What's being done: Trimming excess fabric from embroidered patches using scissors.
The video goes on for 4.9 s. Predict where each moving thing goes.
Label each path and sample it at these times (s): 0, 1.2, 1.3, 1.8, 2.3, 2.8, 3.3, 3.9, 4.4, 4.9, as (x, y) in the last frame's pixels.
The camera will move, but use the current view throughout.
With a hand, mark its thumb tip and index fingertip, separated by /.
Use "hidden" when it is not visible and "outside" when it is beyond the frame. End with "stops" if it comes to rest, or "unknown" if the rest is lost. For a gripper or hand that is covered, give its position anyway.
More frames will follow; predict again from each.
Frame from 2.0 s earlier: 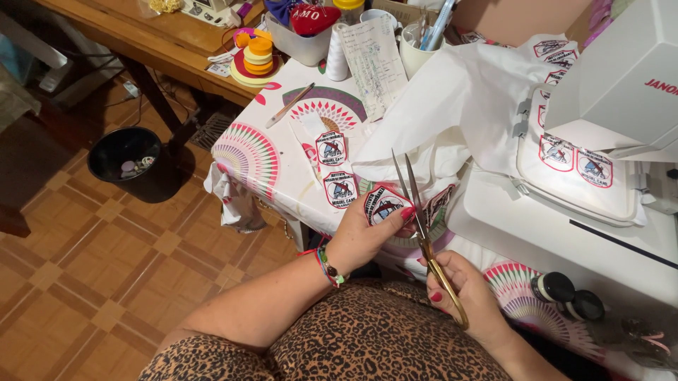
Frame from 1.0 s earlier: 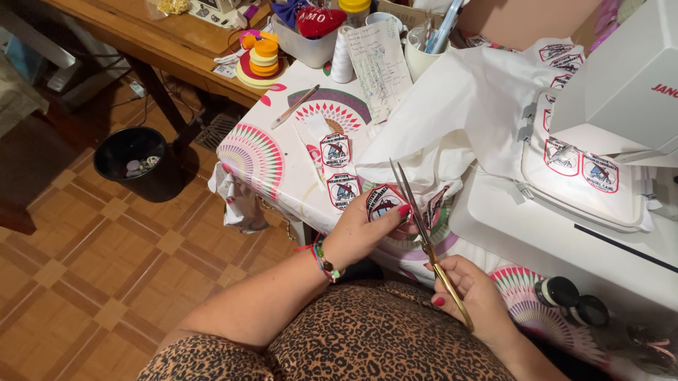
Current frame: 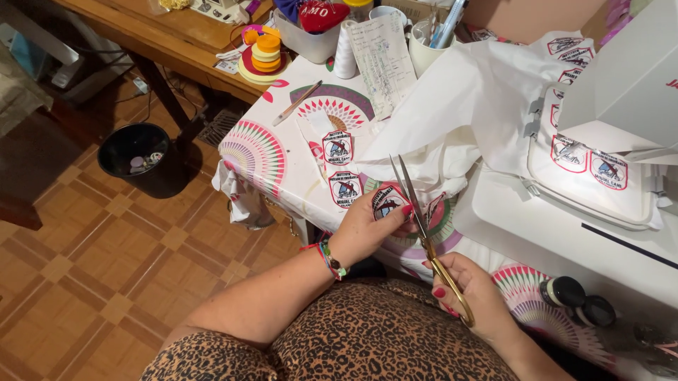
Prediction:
gold-handled scissors: (426, 242) (459, 245) (463, 251) (468, 236) (440, 241) (424, 241) stops
red-bordered embroidered patch: (391, 203) (283, 143) stops
red-bordered embroidered patch: (434, 207) (444, 214) (446, 213) (484, 258) (413, 197) (390, 214) (389, 216) (385, 218) (379, 217) (386, 223)
left hand: (408, 209)/(410, 206) (427, 231)/(409, 200) (424, 232)/(407, 203) (449, 279)/(441, 269) (397, 202)/(403, 191) (402, 207)/(408, 201) (404, 209)/(407, 207) (401, 215)/(404, 214) (399, 210)/(402, 214) (406, 218)/(408, 223)
right hand: (432, 286)/(427, 269) (456, 299)/(455, 260) (452, 302)/(463, 262) (448, 274)/(469, 246) (438, 285)/(439, 270) (422, 288)/(425, 272) (424, 285)/(426, 270) (428, 292)/(428, 272) (429, 300)/(431, 277) (432, 296)/(437, 276)

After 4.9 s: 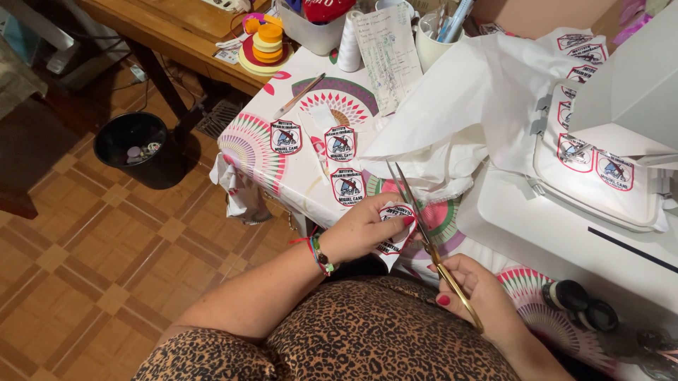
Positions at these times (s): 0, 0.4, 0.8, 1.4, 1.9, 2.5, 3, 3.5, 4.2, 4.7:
red-bordered embroidered patch: (396, 228) (396, 227) (393, 226) (402, 227) (403, 231) (396, 231) (391, 232) (396, 238) stops
left hand: (411, 218)/(413, 223) (413, 221)/(424, 220) (408, 218)/(408, 226) (414, 217)/(415, 220) (417, 218)/(406, 231) (411, 221)/(400, 233) (408, 222)/(408, 232) (412, 219)/(381, 232) (412, 227)/(383, 236) (412, 229)/(384, 238)
right hand: (434, 296)/(440, 276) (434, 298)/(440, 278) (435, 302)/(442, 280) (445, 277)/(443, 277) (434, 293)/(439, 276) (435, 299)/(442, 279) (436, 302)/(444, 280) (448, 268)/(445, 276) (438, 303)/(442, 284) (437, 305)/(439, 285)

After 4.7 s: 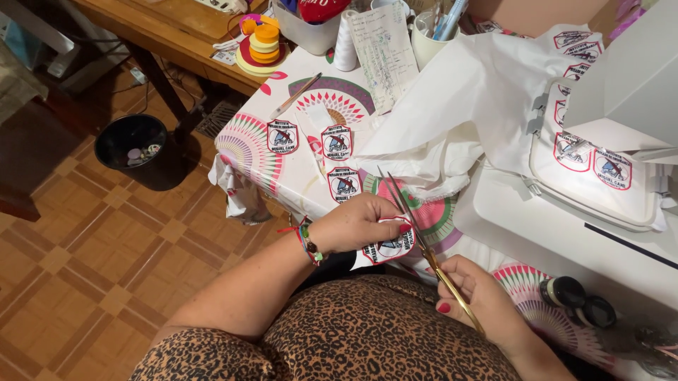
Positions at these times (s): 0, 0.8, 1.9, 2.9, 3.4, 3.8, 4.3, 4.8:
gold-handled scissors: (428, 253) (444, 243) (432, 241) (433, 244) (431, 246) (360, 178) (339, 129) (397, 170)
red-bordered embroidered patch: (388, 239) (412, 220) (398, 209) (392, 208) (388, 206) (308, 142) (302, 94) (361, 201)
left hand: (408, 227)/(380, 236) (346, 212)/(401, 194) (412, 208)/(409, 191) (408, 211)/(410, 212) (403, 209)/(407, 209) (333, 147)/(333, 144) (312, 103)/(301, 96) (378, 213)/(372, 205)
right hand: (435, 303)/(437, 283) (443, 288)/(446, 272) (436, 284)/(426, 265) (435, 293)/(437, 274) (432, 291)/(437, 275) (365, 212)/(372, 208) (337, 132)/(340, 156) (383, 213)/(395, 188)

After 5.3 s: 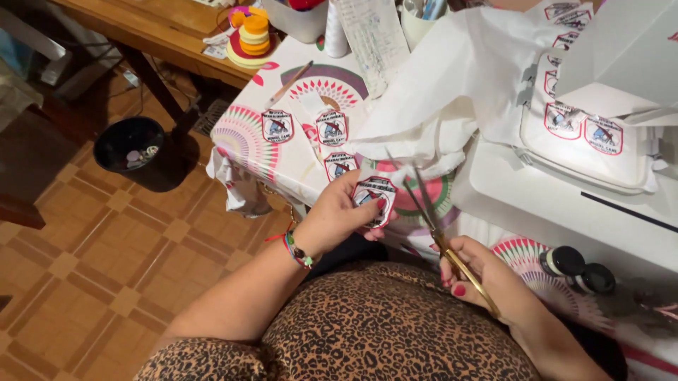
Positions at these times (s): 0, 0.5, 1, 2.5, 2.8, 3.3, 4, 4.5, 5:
gold-handled scissors: (438, 235) (445, 257) (447, 261) (439, 253) (435, 249) (434, 248) (435, 243) (435, 242) (440, 244)
red-bordered embroidered patch: (374, 200) (397, 228) (398, 233) (406, 231) (409, 231) (409, 230) (412, 225) (415, 227) (409, 222)
left hand: (387, 204)/(391, 196) (405, 231)/(404, 229) (410, 233)/(408, 235) (414, 221)/(410, 228) (419, 221)/(420, 224) (421, 219)/(418, 226) (423, 215)/(429, 211) (425, 217)/(431, 213) (423, 219)/(421, 218)
right hand: (456, 283)/(442, 264) (457, 311)/(455, 279) (457, 315)/(457, 277) (442, 297)/(438, 275) (439, 295)/(435, 273) (430, 292)/(438, 273) (430, 283)/(430, 269) (429, 281)/(429, 266) (436, 281)/(435, 271)

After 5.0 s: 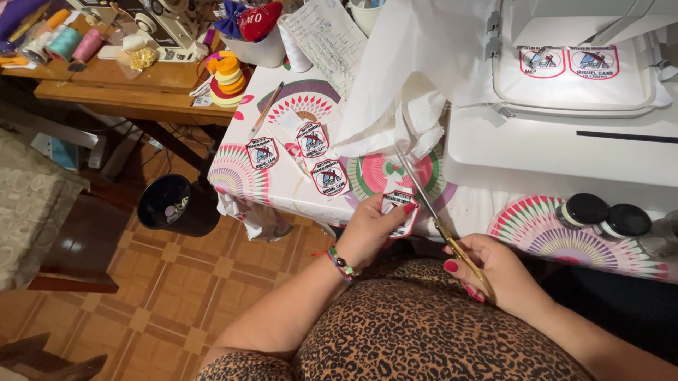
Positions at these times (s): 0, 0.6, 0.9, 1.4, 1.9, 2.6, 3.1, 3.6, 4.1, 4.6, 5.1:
gold-handled scissors: (442, 226) (447, 240) (445, 239) (448, 241) (444, 241) (448, 233) (448, 243) (442, 246) (441, 246) (439, 245) (439, 241)
red-bordered embroidered patch: (398, 213) (394, 228) (395, 228) (393, 227) (401, 235) (398, 220) (386, 221) (391, 233) (392, 234) (393, 233) (402, 234)
left hand: (411, 207)/(410, 206) (409, 217)/(399, 233) (409, 217)/(400, 232) (404, 217)/(385, 230) (409, 218)/(397, 236) (407, 215)/(396, 220) (396, 221)/(399, 212) (404, 228)/(409, 228) (405, 228)/(410, 228) (406, 225)/(405, 220) (409, 219)/(414, 222)
right hand: (445, 264)/(445, 255) (459, 286)/(456, 261) (459, 287)/(456, 260) (461, 288)/(459, 265) (456, 287)/(452, 262) (456, 272)/(455, 264) (463, 291)/(457, 263) (460, 293)/(457, 269) (455, 293)/(454, 269) (450, 291)/(449, 267) (448, 285)/(450, 262)

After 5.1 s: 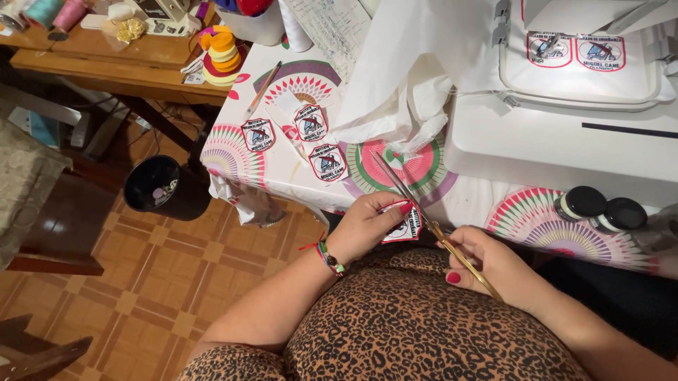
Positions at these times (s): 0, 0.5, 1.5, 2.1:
gold-handled scissors: (436, 231) (435, 230) (451, 204) (498, 185)
red-bordered embroidered patch: (400, 222) (399, 221) (438, 259) (466, 233)
left hand: (409, 207)/(413, 211) (408, 206)/(413, 210) (436, 241)/(435, 244) (429, 191)/(431, 157)
right hand: (443, 275)/(446, 252) (442, 273)/(446, 252) (448, 258)/(459, 217) (482, 236)/(500, 205)

